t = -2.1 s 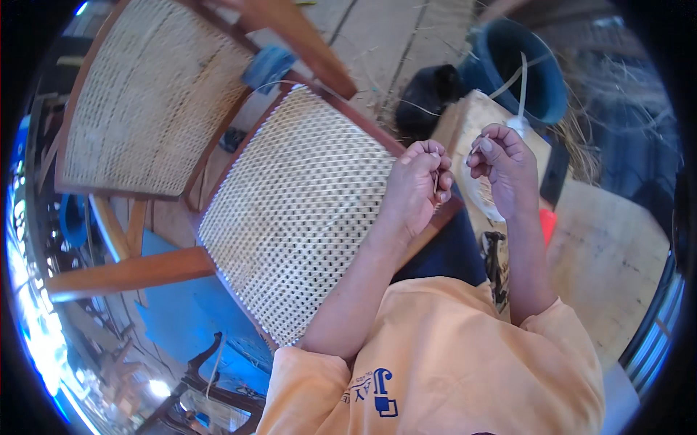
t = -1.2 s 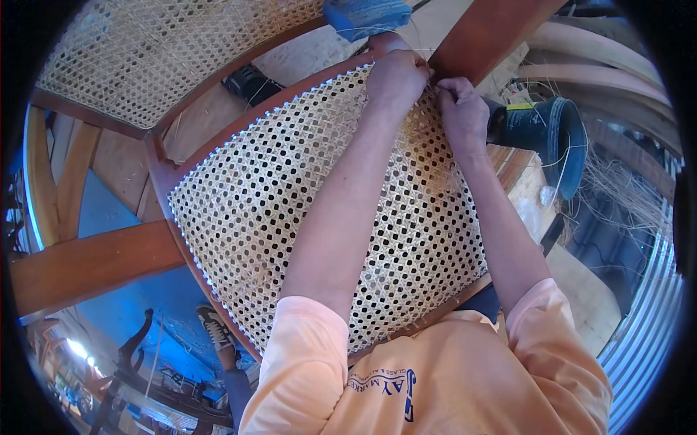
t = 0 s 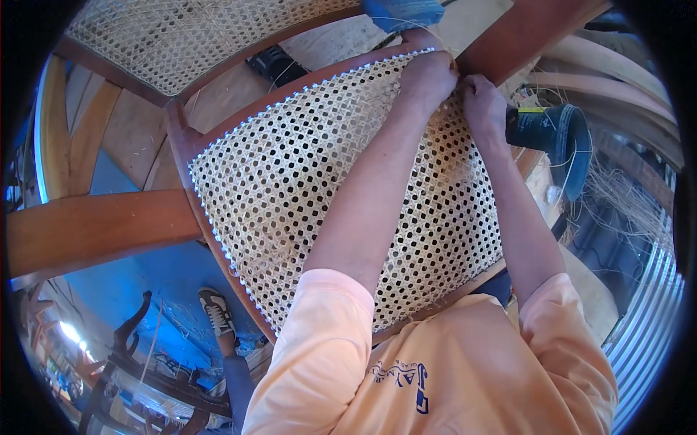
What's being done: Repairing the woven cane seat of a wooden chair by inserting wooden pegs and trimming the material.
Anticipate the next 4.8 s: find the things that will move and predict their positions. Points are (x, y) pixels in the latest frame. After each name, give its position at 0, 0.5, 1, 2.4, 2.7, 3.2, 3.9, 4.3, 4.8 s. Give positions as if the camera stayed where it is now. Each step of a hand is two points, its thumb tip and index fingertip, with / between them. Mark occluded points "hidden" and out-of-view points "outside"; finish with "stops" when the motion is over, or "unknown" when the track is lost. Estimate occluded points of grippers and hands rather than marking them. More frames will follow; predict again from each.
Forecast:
hammer with long black handle: hidden hidden (561, 265) hidden hidden hidden hidden (515, 157) (501, 132)
thin loose cane strand: (436, 36) (434, 36) hidden (440, 50) (440, 50) (414, 34) (424, 34) (429, 40) (439, 54)
left hand: (453, 73)/(447, 70) (451, 73)/(445, 71) (453, 73)/(444, 70) (455, 79)/(449, 76) (451, 72)/(447, 72) (436, 67)/(426, 61) (440, 71)/(423, 71) (438, 73)/(422, 69) (439, 57)/(430, 54)
right hand: (466, 84)/(464, 80) (463, 86)/(464, 87) (465, 88)/(464, 83) (462, 88)/(458, 81) (465, 89)/(464, 83) (547, 235)/(545, 234) (538, 267)/(539, 256) (515, 173)/(513, 175) (501, 137)/(502, 144)

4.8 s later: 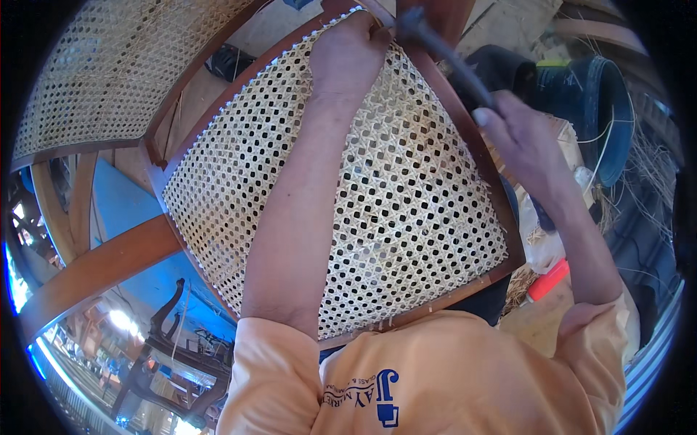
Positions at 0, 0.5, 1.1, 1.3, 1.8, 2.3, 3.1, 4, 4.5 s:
hammer with long black handle: (485, 100) (475, 100) (482, 97) (482, 91) (481, 100) (479, 110) (486, 109) (571, 179) (496, 301)
thin loose cane strand: (368, 9) hidden hidden hidden hidden hidden hidden hidden (306, 1)
left hand: (382, 12)/(374, 10) (388, 7)/(381, 2) (381, 8)/(377, 7) (370, 0)/(375, 2) (381, 7)/(376, 9) (374, 9)/(367, 6) (372, 8)/(368, 4) (373, 15)/(363, 16) (388, 44)/(369, 46)
right hand: (482, 108)/(492, 117) (475, 111)/(486, 112) (483, 107)/(492, 99) (484, 108)/(491, 96) (479, 107)/(493, 106) (474, 103)/(481, 127) (476, 105)/(487, 132) (557, 200)/(550, 206) (490, 309)/(491, 306)

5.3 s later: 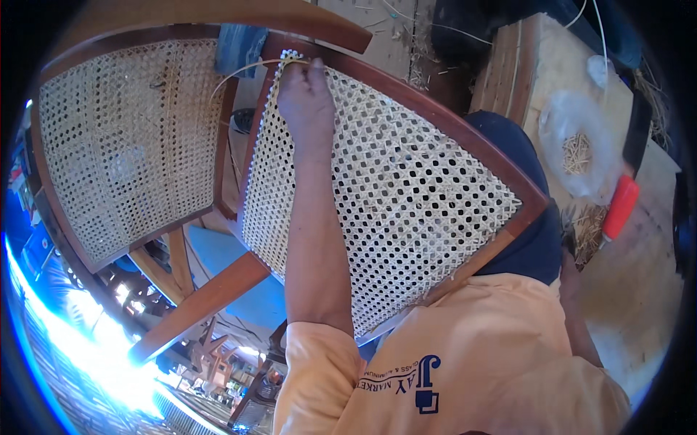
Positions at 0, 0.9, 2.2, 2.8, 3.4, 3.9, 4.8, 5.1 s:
hammer with long black handle: hidden (550, 246) hidden hidden hidden hidden (559, 234) (559, 234)
handful of wooden pegs: hidden hidden hidden hidden (264, 174) (447, 206) (498, 224) hidden
left hand: (313, 62)/(309, 73) (309, 62)/(300, 56) (319, 66)/(315, 66) (221, 167)/(219, 167) (242, 171)/(261, 169) (367, 187)/(443, 180) (496, 211)/(502, 183) (532, 213)/(541, 215)
right hand: (561, 259)/(557, 248) (553, 263)/(557, 251) (575, 281)/(577, 273) (574, 284)/(577, 280) (579, 255)/(581, 252) (520, 222)/(515, 214) (590, 170)/(591, 160) (575, 148)/(573, 135)

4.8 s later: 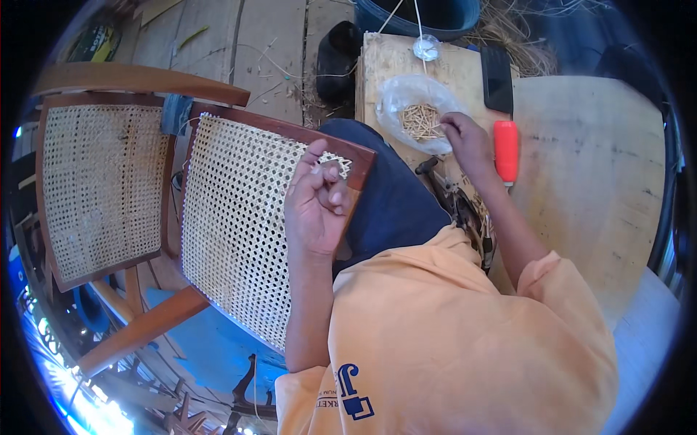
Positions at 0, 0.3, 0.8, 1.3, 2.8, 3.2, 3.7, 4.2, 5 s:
metal snips with dark loop handles: (462, 209) (462, 209) (462, 209) (462, 209) (491, 212) (532, 188) (489, 207) (435, 189) (436, 176)
small wooden peg: hidden hidden (429, 120) (429, 147) (418, 189) (435, 184) (433, 176) (421, 178) (378, 194)
left hand: (319, 167)/(322, 150) (352, 160)/(366, 162) (399, 150)/(407, 150) (426, 147)/(428, 143) (413, 189)/(414, 184) (434, 189)/(432, 181) (432, 180)/(427, 172) (420, 181)/(414, 175) (370, 189)/(367, 182)
right hand: (440, 128)/(439, 121) (430, 123)/(425, 115) (435, 121)/(433, 115) (432, 152)/(430, 143) (479, 192)/(486, 193) (530, 188)/(531, 179) (485, 218)/(481, 195) (430, 204)/(436, 192) (433, 188)/(444, 171)

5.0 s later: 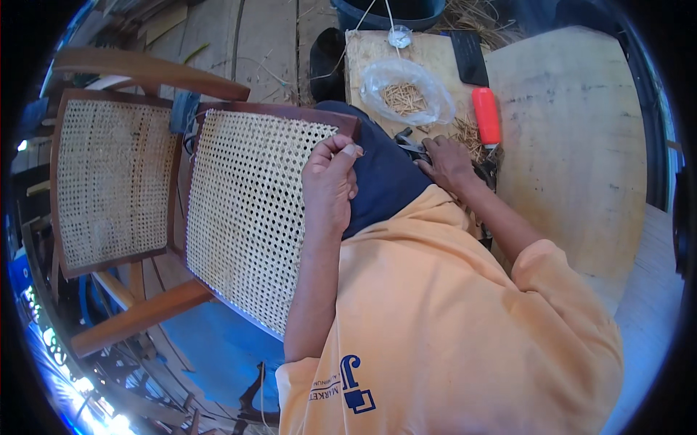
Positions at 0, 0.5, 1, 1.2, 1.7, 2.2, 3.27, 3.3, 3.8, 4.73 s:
small wooden peg: (359, 151) (351, 150) (248, 104) (238, 101) (239, 100) (234, 102) (235, 101) (236, 101) (238, 99) hidden
thin loose cane strand: (198, 114) (198, 114) (198, 114) (198, 114) (209, 107) (209, 102) (203, 106) stops
left hand: (352, 147)/(349, 142) (343, 151)/(334, 130) (222, 122)/(231, 122) (219, 108)/(223, 112) (225, 101)/(227, 101) (224, 98)/(227, 100) (225, 102)/(229, 102) (225, 102)/(228, 102) (224, 104)/(228, 105) (222, 106)/(225, 107)
right hand: (420, 163)/(430, 146) (359, 150)/(350, 142) (249, 101)/(250, 103) (238, 98)/(236, 96) (238, 97)/(241, 93) (234, 101)/(237, 97) (234, 101)/(235, 95) (235, 100)/(236, 94) stops

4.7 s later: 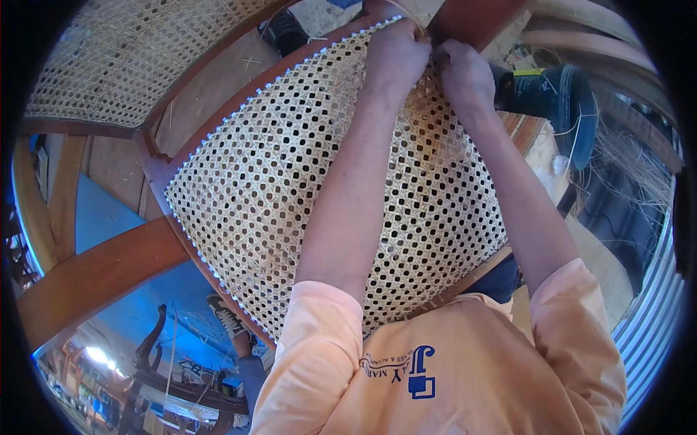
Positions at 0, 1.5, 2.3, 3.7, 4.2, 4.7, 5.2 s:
small rusty hammer: hidden hidden hidden hidden (522, 279) (506, 291) (525, 257)
thin loose cane strand: (407, 14) (413, 21) (419, 28) (382, 6) (369, 9) (361, 5) (378, 6)
left hand: (428, 39)/(421, 39) (425, 24)/(418, 23) (437, 21)/(430, 17) (410, 43)/(404, 39) (400, 36)/(390, 34) (397, 34)/(386, 33) (406, 41)/(402, 38)
right hand: (443, 53)/(443, 49) (474, 74)/(473, 67) (445, 55)/(444, 46) (554, 143)/(549, 138) (499, 269)/(503, 264) (507, 271)/(508, 268) (515, 260)/(513, 256)

